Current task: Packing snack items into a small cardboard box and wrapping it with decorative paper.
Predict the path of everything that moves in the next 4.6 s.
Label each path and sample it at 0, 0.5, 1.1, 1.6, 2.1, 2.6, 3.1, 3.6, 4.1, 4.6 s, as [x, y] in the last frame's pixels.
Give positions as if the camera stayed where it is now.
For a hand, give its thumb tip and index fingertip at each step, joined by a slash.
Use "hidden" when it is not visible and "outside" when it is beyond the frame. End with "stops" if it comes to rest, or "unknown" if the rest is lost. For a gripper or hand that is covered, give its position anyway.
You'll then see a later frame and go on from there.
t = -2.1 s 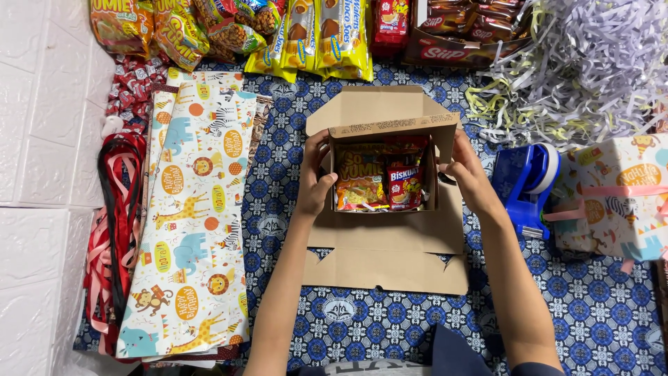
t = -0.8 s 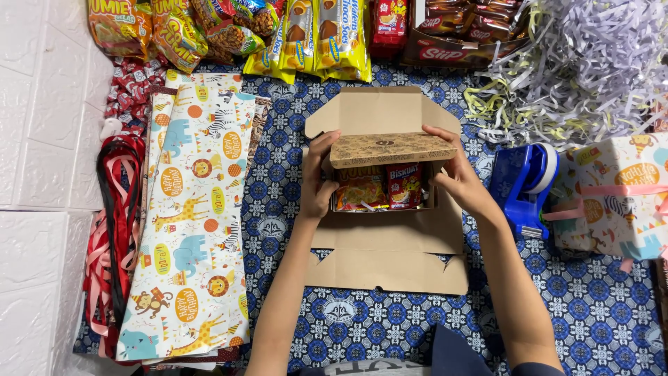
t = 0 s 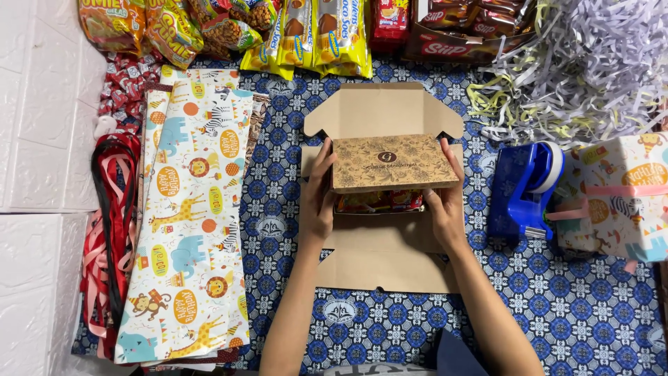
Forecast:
left hand: [334, 190]/[338, 153] [329, 185]/[333, 151] [334, 189]/[343, 156] [330, 189]/[339, 156] [312, 179]/[315, 148] [317, 172]/[323, 141] [316, 180]/[326, 152] [318, 178]/[328, 155] [318, 181]/[327, 153] [324, 186]/[326, 159]
right hand: [427, 190]/[449, 150] [440, 190]/[450, 159] [446, 189]/[450, 160] [445, 190]/[447, 164] [483, 252]/[459, 241] [331, 195]/[357, 208] [332, 190]/[353, 210] [328, 197]/[349, 204] [325, 214]/[340, 202] [459, 192]/[462, 175]

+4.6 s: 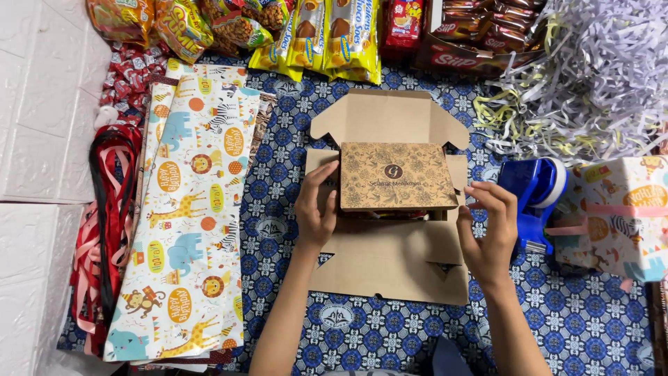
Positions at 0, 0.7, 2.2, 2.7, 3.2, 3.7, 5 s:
small patterned cardboard snack box: [396, 180] [394, 182] [390, 181] [390, 182] [400, 152] [397, 105] [398, 107]
left hand: [330, 190]/[333, 164] [350, 212]/[354, 193] [361, 219]/[372, 208] [359, 220]/[370, 209] [365, 189]/[380, 176] [361, 132]/[370, 113] [239, 237]/[209, 214]
right hand: [466, 204]/[470, 188] [448, 217]/[440, 189] [420, 219]/[412, 203] [412, 222]/[409, 206] [435, 188]/[425, 172] [432, 138]/[421, 121] [471, 151]/[471, 131]

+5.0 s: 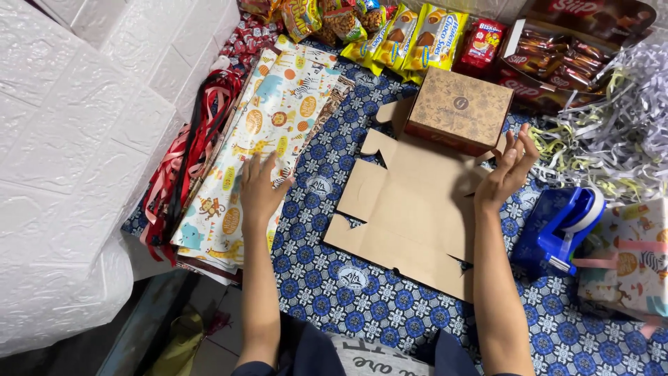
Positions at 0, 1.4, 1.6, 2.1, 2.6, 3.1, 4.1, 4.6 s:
animal-print birthday wrapping paper sheet: [259, 155] [288, 77] [343, 85] [419, 117] [424, 213] [404, 215] [412, 197] [410, 204]
left hand: [292, 178]/[275, 153] [236, 178]/[243, 161] [275, 179]/[288, 174] [300, 130]/[304, 134] [407, 129]/[421, 104] [415, 189]/[413, 177] [418, 178]/[431, 179] [415, 175]/[427, 171]
right hand: [515, 152]/[519, 136] [273, 209]/[281, 164] [309, 195]/[309, 172] [424, 211]/[418, 204] [385, 321]/[369, 311] [430, 206]/[427, 211] [450, 189]/[444, 184] [448, 189]/[442, 180]

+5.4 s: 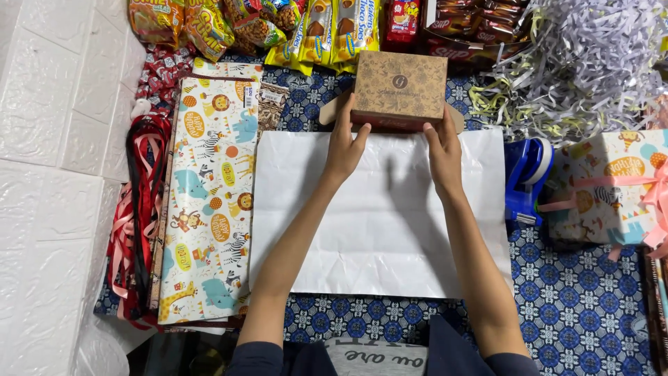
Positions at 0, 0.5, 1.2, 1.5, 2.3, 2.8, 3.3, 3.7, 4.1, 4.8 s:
small patterned cardboard snack box: [400, 90] [359, 169] [345, 206] [345, 206] [368, 235] [397, 178] [378, 149] [378, 149] [390, 156] [389, 155]
animal-print birthday wrapping paper sheet: [381, 213] [381, 213] [385, 215] [385, 214] [451, 232] [432, 167] [393, 110] [399, 106] stops
left hand: [367, 125]/[353, 93] [321, 139]/[323, 118] [273, 211]/[272, 202] [267, 209]/[273, 198] [315, 252]/[330, 242] [337, 250]/[348, 233] [358, 254]/[362, 237] [339, 179]/[327, 156] [344, 189]/[339, 172] [340, 185]/[339, 165]
right hand: [424, 119]/[443, 97] [351, 283]/[358, 227] [494, 252]/[516, 249] [503, 251]/[509, 247] [603, 245]/[607, 243] [551, 57]/[554, 55] [467, 17]/outside [406, 192]/[415, 164] [421, 193]/[425, 176] [424, 194]/[432, 174]

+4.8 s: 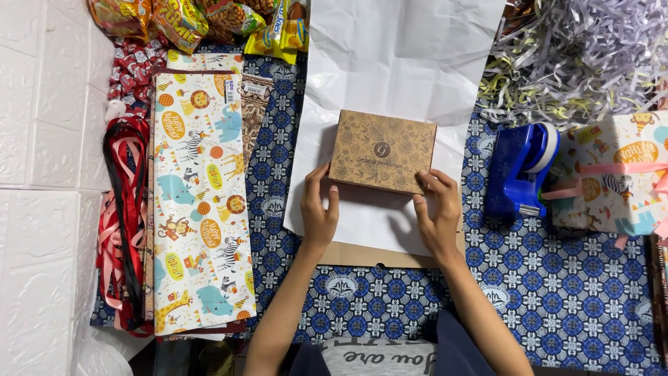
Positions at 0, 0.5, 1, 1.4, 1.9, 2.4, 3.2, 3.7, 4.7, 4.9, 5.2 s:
left hand: [331, 185]/[329, 164] [297, 185]/[298, 171] [301, 193]/[301, 172] [341, 191]/[335, 168] [340, 187]/[334, 165] [333, 190]/[327, 164] [374, 196]/[377, 180] [378, 182]/[372, 178] [343, 175]/[346, 151] stops
right hand: [420, 193]/[427, 171] [453, 196]/[455, 178] [453, 180]/[454, 168] [424, 186]/[434, 158] [421, 182]/[431, 154] [435, 191]/[454, 167] [390, 240]/[392, 236] [399, 173]/[399, 175] [421, 176]/[425, 154] stops

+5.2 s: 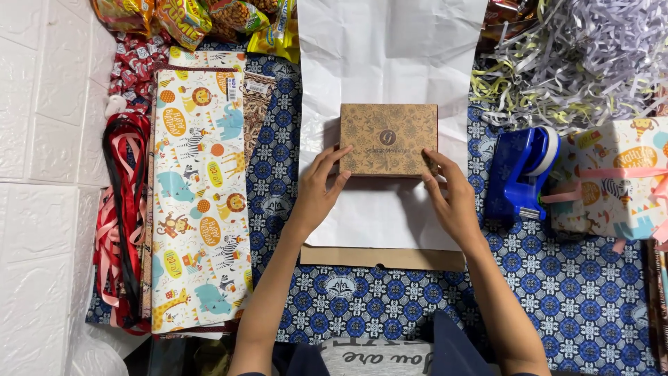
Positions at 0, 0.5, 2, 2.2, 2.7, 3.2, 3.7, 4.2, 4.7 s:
animal-print birthday wrapping paper sheet: [387, 96] [386, 96] [387, 83] [389, 83] [392, 81] [393, 79] [393, 80] [390, 84] [389, 135]
left hand: [348, 170]/[351, 147] [363, 180]/[382, 166] [317, 142]/[318, 146] [309, 140]/[312, 152] [288, 127]/[294, 115] [388, 190]/[408, 160] [393, 189]/[408, 161] [387, 190]/[407, 159] [382, 185]/[407, 162]
right hand: [424, 173]/[427, 151] [387, 254]/[385, 226] [396, 142]/[409, 108] [396, 142]/[409, 106] [395, 144]/[411, 112] [453, 110]/[438, 99] [425, 66]/[426, 48] [411, 6]/outside [403, 155]/[402, 158]

